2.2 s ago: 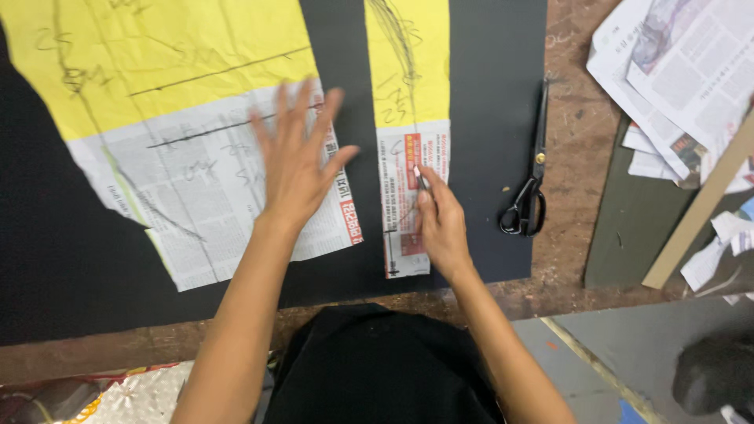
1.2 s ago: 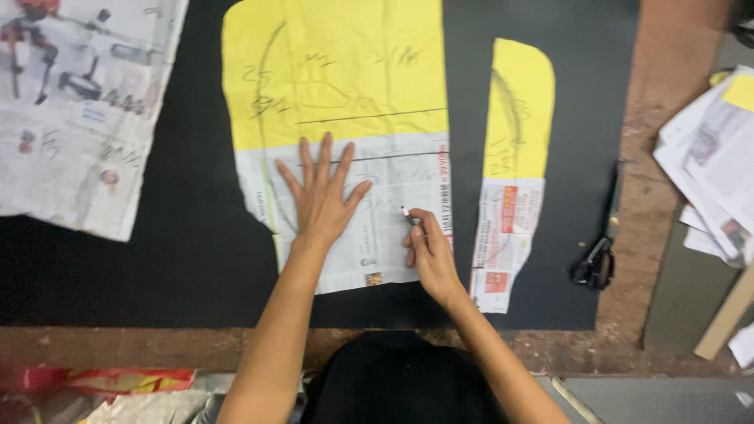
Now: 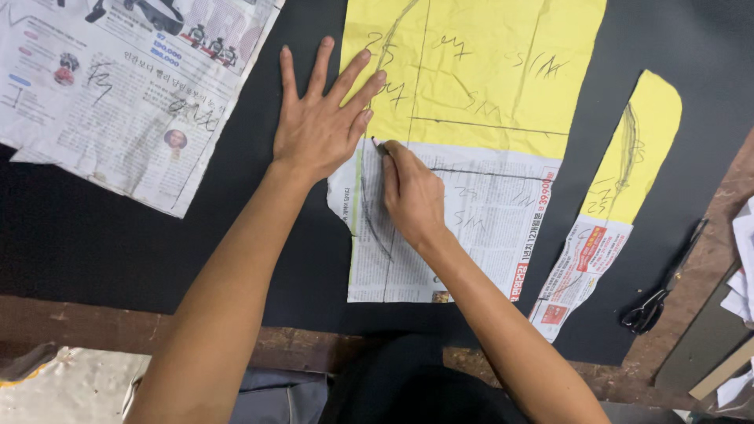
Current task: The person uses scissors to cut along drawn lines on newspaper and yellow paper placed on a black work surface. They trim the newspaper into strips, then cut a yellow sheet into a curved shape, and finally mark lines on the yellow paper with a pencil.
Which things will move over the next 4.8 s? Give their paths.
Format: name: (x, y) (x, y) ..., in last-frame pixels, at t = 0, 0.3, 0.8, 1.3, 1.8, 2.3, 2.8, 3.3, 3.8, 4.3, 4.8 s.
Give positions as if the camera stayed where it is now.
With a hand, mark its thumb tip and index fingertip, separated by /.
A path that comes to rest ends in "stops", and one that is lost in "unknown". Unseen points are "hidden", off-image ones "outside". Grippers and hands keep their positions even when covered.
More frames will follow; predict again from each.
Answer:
short black pencil: (381, 148) (385, 137) (395, 140) (388, 173) (387, 169) (383, 167) (386, 165) (383, 170) (449, 182) (426, 78) outside
left hand: (369, 115)/(381, 75) (368, 117)/(381, 77) (368, 114)/(380, 76) (374, 126)/(374, 75) (373, 123)/(373, 76) (377, 131)/(372, 73) (376, 125)/(376, 75) (374, 125)/(375, 76) (363, 124)/(362, 68) (388, 60)/(393, 11) (397, 50)/outside
right hand: (388, 160)/(389, 146) (392, 150)/(392, 136) (404, 150)/(401, 136) (394, 185)/(392, 169) (392, 181)/(390, 165) (387, 181)/(387, 162) (389, 176)/(389, 159) (389, 186)/(386, 167) (447, 189)/(450, 166) (427, 92)/(431, 69) (424, 6)/outside

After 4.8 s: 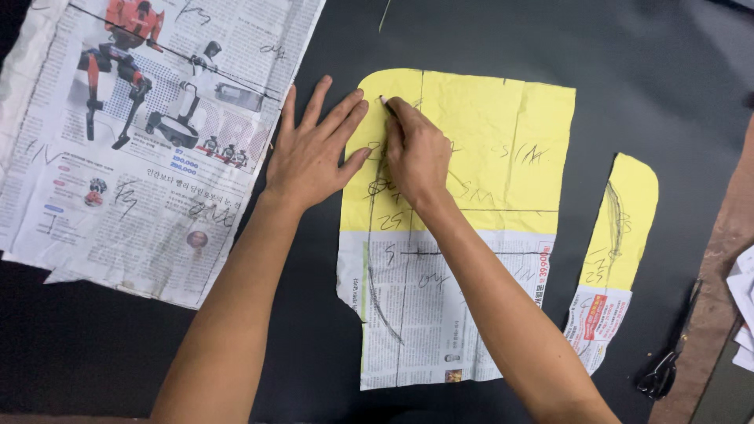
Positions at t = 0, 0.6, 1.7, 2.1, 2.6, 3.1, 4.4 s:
short black pencil: (389, 108) (405, 118) (548, 278) (589, 323) (576, 293) (589, 216) (594, 239)
left hand: (370, 153)/(362, 102) (372, 153)/(366, 101) (349, 137)/(353, 110) (439, 183)/(447, 139) (550, 242)/(563, 216) (557, 234)/(565, 209) (564, 242)/(569, 210)
right hand: (394, 121)/(391, 105) (408, 132)/(405, 119) (542, 288)/(542, 274) (575, 324)/(579, 320) (567, 298)/(570, 286) (586, 223)/(586, 211) (593, 245)/(588, 236)

